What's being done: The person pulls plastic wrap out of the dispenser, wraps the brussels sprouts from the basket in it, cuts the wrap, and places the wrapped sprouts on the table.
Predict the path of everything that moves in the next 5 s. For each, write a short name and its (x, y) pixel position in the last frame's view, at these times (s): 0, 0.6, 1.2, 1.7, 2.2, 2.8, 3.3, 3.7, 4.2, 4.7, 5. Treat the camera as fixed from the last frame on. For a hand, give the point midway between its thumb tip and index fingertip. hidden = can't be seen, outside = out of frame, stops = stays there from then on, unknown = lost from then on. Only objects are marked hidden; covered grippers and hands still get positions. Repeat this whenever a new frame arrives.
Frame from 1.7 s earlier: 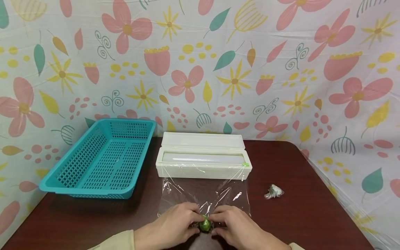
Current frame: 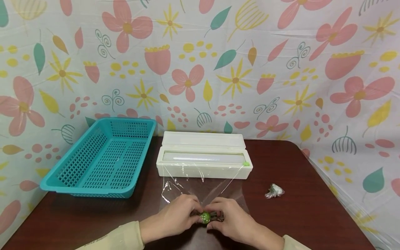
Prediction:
green brussels sprout: (206, 218) (206, 214) (204, 214) (203, 213) (204, 212) (206, 209) (205, 207) (205, 204) (204, 201) (204, 198) (204, 197)
sheet of clear plastic wrap: (204, 194) (204, 192) (204, 192) (204, 192) (204, 191) (204, 190) (204, 189) (204, 187) (204, 186) stops
left hand: (210, 219) (210, 213) (205, 212) (197, 214) (209, 214) (211, 212) (210, 208) (209, 206) (209, 202) (209, 200) (208, 198)
right hand: (210, 220) (210, 216) (210, 215) (210, 214) (210, 212) (214, 209) (212, 209) (211, 206) (211, 203) (210, 200) (210, 197)

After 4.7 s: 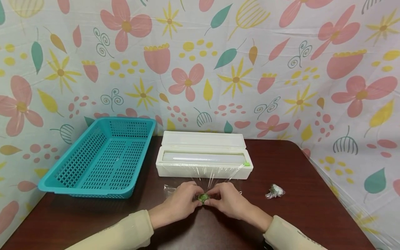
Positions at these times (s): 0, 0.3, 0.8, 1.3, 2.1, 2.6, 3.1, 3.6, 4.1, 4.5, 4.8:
sheet of clear plastic wrap: (204, 185) (204, 183) (205, 182) (205, 182) (218, 192) (224, 195) stops
left hand: (209, 201) (209, 198) (209, 195) (209, 193) (222, 177) (245, 163) (251, 165) (250, 163) (257, 164) stops
right hand: (210, 201) (210, 198) (210, 196) (210, 194) (243, 170) (254, 164) stops

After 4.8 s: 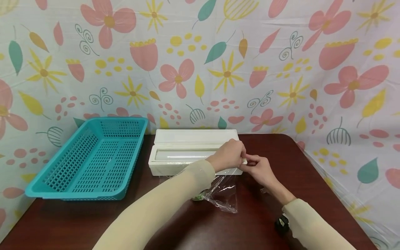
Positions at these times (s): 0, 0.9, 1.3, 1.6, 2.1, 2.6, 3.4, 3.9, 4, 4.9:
green slide cutter of the dispenser: hidden (234, 161) (217, 160) (204, 159) (181, 160) (169, 159) (160, 160) (159, 160) (158, 160) (155, 159)
left hand: (248, 159) (237, 160) (219, 160) (206, 158) (183, 159) (170, 158) (161, 156) (160, 157) (159, 156) (163, 159)

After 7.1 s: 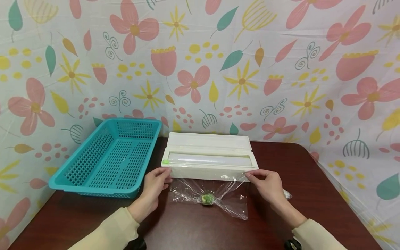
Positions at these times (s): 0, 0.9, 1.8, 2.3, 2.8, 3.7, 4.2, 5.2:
sheet of clear plastic wrap: (209, 192) (209, 193) (209, 192) (209, 195) (210, 197) (211, 200) (212, 203) (217, 205)
left hand: (177, 170) (178, 171) (176, 168) (175, 172) (173, 178) (174, 192) (176, 193) (214, 195)
right hand: (253, 174) (254, 175) (255, 173) (259, 181) (260, 193) (261, 211) (260, 220) (259, 226)

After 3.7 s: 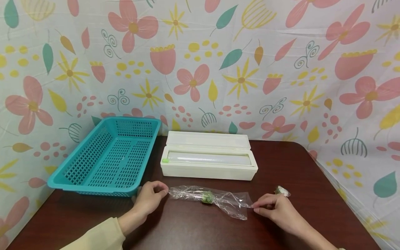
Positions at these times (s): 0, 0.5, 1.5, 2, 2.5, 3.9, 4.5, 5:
sheet of clear plastic wrap: (210, 199) (211, 201) (217, 204) (217, 205) (212, 203) (210, 204) (211, 206) (212, 209)
left hand: (173, 190) (176, 192) (213, 193) (213, 191) (213, 195) (207, 202) (208, 202) (214, 204)
right hand: (260, 209) (259, 218) (257, 223) (247, 193) (218, 199) (215, 205) (218, 202) (214, 203)

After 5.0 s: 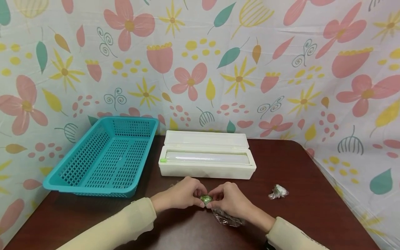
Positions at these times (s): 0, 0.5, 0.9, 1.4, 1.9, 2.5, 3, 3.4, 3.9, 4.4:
green brussels sprout: (206, 200) (205, 202) (205, 204) (204, 206) (203, 207) stops
sheet of clear plastic wrap: (211, 208) (214, 212) (212, 215) (208, 219) (204, 220) (202, 220) (202, 221) (203, 221) (201, 222) (199, 209)
left hand: (212, 203) (211, 203) (212, 205) (213, 208) (211, 208) (211, 211) stops
right hand: (212, 203) (214, 204) (214, 207) (214, 211) (218, 221) (217, 229) (218, 224) (214, 224) (212, 230) (213, 215)

